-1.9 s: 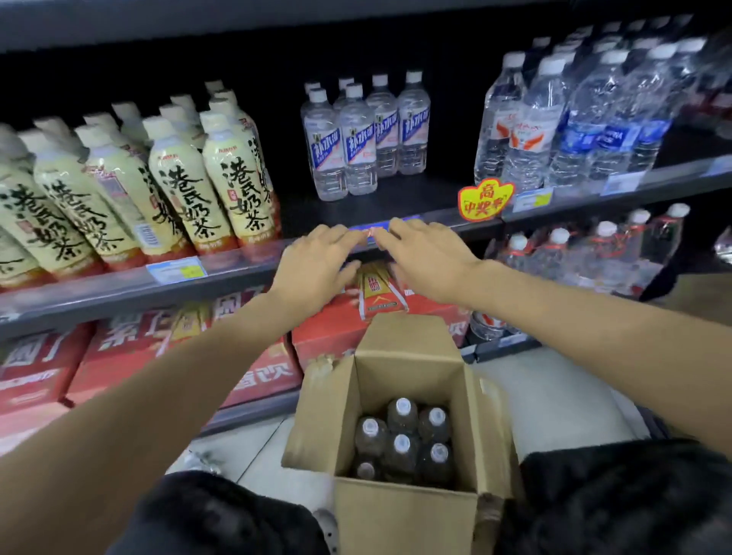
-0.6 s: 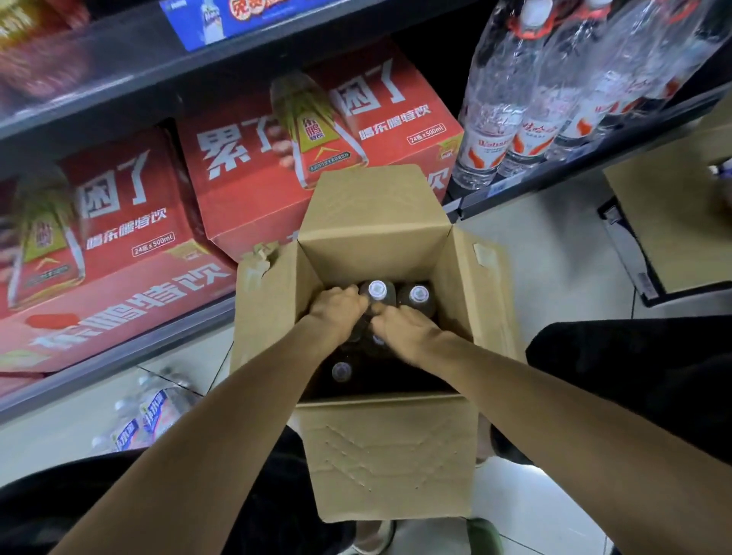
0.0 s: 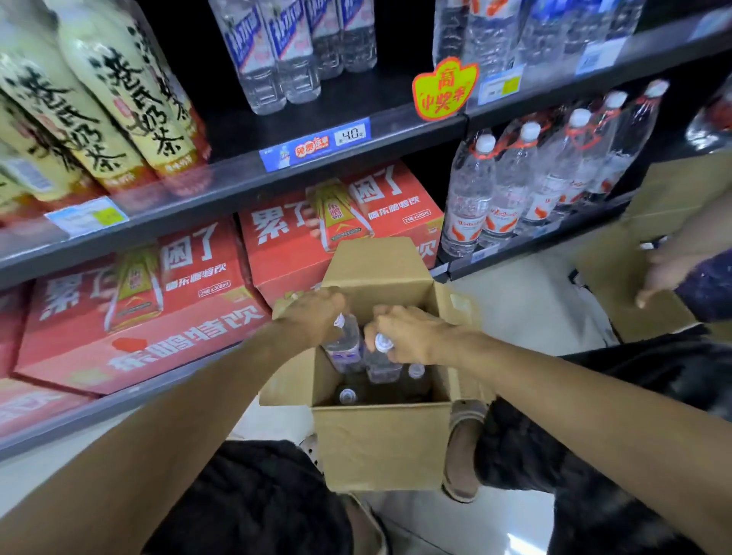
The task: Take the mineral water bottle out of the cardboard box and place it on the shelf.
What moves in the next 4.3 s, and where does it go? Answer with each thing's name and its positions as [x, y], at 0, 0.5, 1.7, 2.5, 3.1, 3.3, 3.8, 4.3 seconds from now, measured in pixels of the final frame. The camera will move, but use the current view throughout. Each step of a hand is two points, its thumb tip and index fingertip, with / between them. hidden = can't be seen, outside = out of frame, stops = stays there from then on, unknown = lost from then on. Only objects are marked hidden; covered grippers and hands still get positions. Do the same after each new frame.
clear water bottle with blue label: [343, 343] [306, 251] [264, 54] [257, 66] [253, 62] stops
clear water bottle with blue label: [381, 357] [398, 280] [326, 22] [292, 35] [289, 35] [294, 47] stops
left hand: [338, 328]/[343, 304] [305, 205]/[300, 185] outside outside outside [236, 13]/outside [320, 209]/[332, 180] [356, 354]/[369, 330]
right hand: [393, 347]/[372, 348] [390, 245]/[373, 228] [355, 7]/outside outside outside [294, 7]/outside [368, 208]/[365, 184] [389, 348]/[382, 327]

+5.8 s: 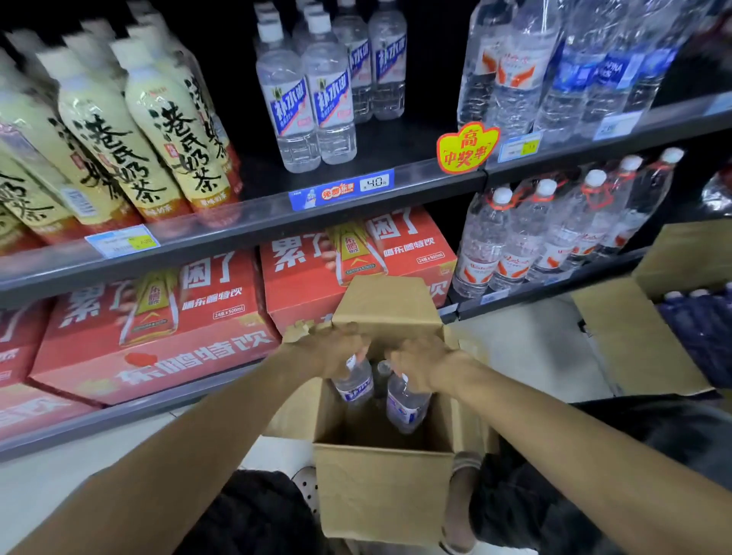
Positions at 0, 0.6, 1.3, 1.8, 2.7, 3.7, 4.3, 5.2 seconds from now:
clear water bottle with blue label: [352, 379] [342, 286] [382, 67] [390, 85] [386, 91] [370, 98] stops
clear water bottle with blue label: [406, 399] [409, 304] [463, 70] [444, 77] [425, 106] [408, 103] [412, 80] [412, 80]
left hand: [345, 370]/[360, 352] [345, 251]/[356, 232] [367, 45]/outside [382, 69]/[393, 35] [388, 23]/[399, 25] [369, 38]/[384, 32] [354, 172]/[371, 143] [372, 396]/[386, 359]
right hand: [406, 373]/[396, 359] [401, 278]/[397, 248] outside [497, 30]/outside [426, 23]/[430, 7] [412, 19]/[414, 11] [421, 174]/[416, 148] [412, 384]/[402, 365]

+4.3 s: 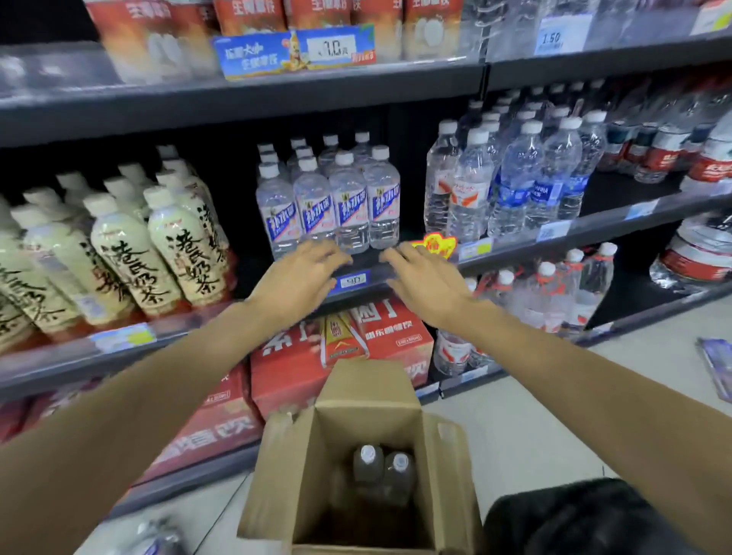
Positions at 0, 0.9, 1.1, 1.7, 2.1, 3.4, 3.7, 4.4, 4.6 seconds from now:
clear water bottle with blue label: [368, 467] [368, 467] [368, 467] [359, 472] [346, 463] [283, 226] [279, 235] [282, 239] [284, 239]
clear water bottle with blue label: [398, 477] [398, 477] [398, 477] [392, 484] [391, 481] [345, 213] [330, 218] [323, 232] [323, 232]
left hand: [333, 279]/[347, 255] [354, 488]/[369, 445] [359, 475]/[376, 441] [353, 467]/[359, 455] [342, 448]/[349, 425] [275, 200]/[280, 180] [263, 215]/[278, 190] [263, 199]/[278, 182] [276, 194]/[279, 177]
right hand: [390, 279]/[386, 257] [395, 473]/[385, 452] [395, 476]/[386, 450] [396, 485]/[386, 457] [387, 459]/[381, 446] [368, 169]/[367, 148] [342, 181]/[341, 160] [308, 182]/[324, 174] [298, 182]/[321, 182]

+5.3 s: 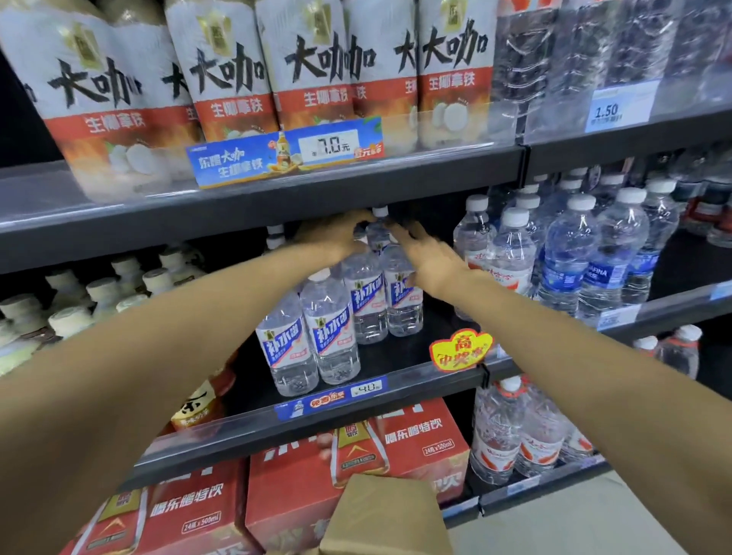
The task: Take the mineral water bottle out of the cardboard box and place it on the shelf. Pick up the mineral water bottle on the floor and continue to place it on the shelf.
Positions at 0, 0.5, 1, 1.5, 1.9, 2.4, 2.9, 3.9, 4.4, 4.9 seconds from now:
clear water bottle with blue label: [366, 292] [363, 280] [359, 273] [350, 268] stops
clear water bottle with blue label: [401, 286] [395, 276] [391, 269] [391, 263] stops
left hand: [368, 247]/[372, 219] [367, 246]/[367, 234] [363, 240]/[362, 230] [362, 240]/[369, 226] [270, 347]/[284, 306] outside outside outside outside outside
right hand: [416, 279]/[389, 224] [405, 267]/[385, 218] [400, 259]/[380, 212] [400, 268]/[392, 228] [331, 359]/[328, 317] outside outside outside outside outside

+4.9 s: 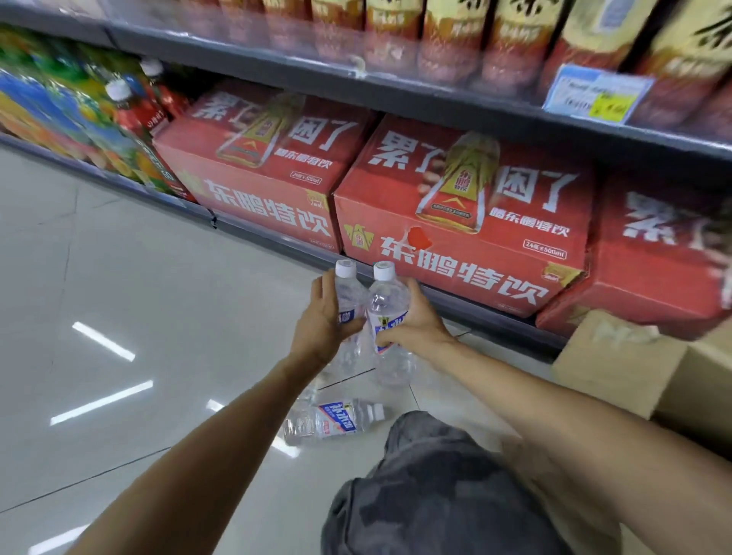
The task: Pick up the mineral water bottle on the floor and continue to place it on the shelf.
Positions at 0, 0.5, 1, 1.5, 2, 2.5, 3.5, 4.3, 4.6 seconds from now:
clear water bottle with blue label: [348, 315] [488, 213] hidden hidden hidden outside outside outside outside
clear water bottle with blue label: [389, 322] [623, 232] hidden hidden hidden outside outside outside outside
left hand: [369, 318]/[344, 275] [532, 236]/[519, 98] unknown
right hand: [375, 342]/[390, 290] [576, 284]/[628, 148] unknown

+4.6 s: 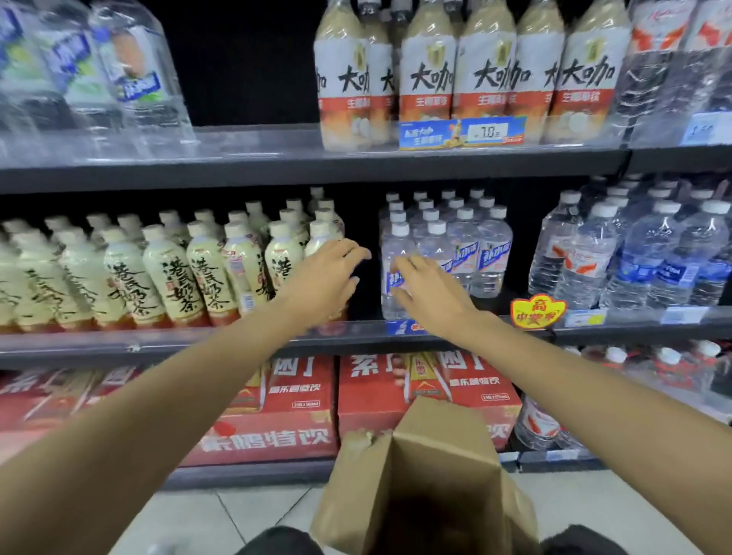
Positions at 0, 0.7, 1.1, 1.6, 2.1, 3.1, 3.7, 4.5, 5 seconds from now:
clear water bottle with blue label: hidden outside outside outside outside [185, 397] [448, 298] [498, 251] [487, 264]
clear water bottle with blue label: hidden outside outside outside outside [245, 438] [539, 329] [551, 249] [534, 268]
left hand: [356, 274]/[368, 250] [93, 507]/[102, 473] outside outside outside [205, 415]/[165, 353] [470, 316]/[441, 253] [519, 269]/[489, 210] [516, 267]/[478, 232]
right hand: [397, 285]/[396, 268] [146, 484]/[137, 458] outside outside outside [268, 440]/[240, 391] [569, 316]/[504, 284] [576, 228]/[533, 220] [559, 242]/[515, 241]

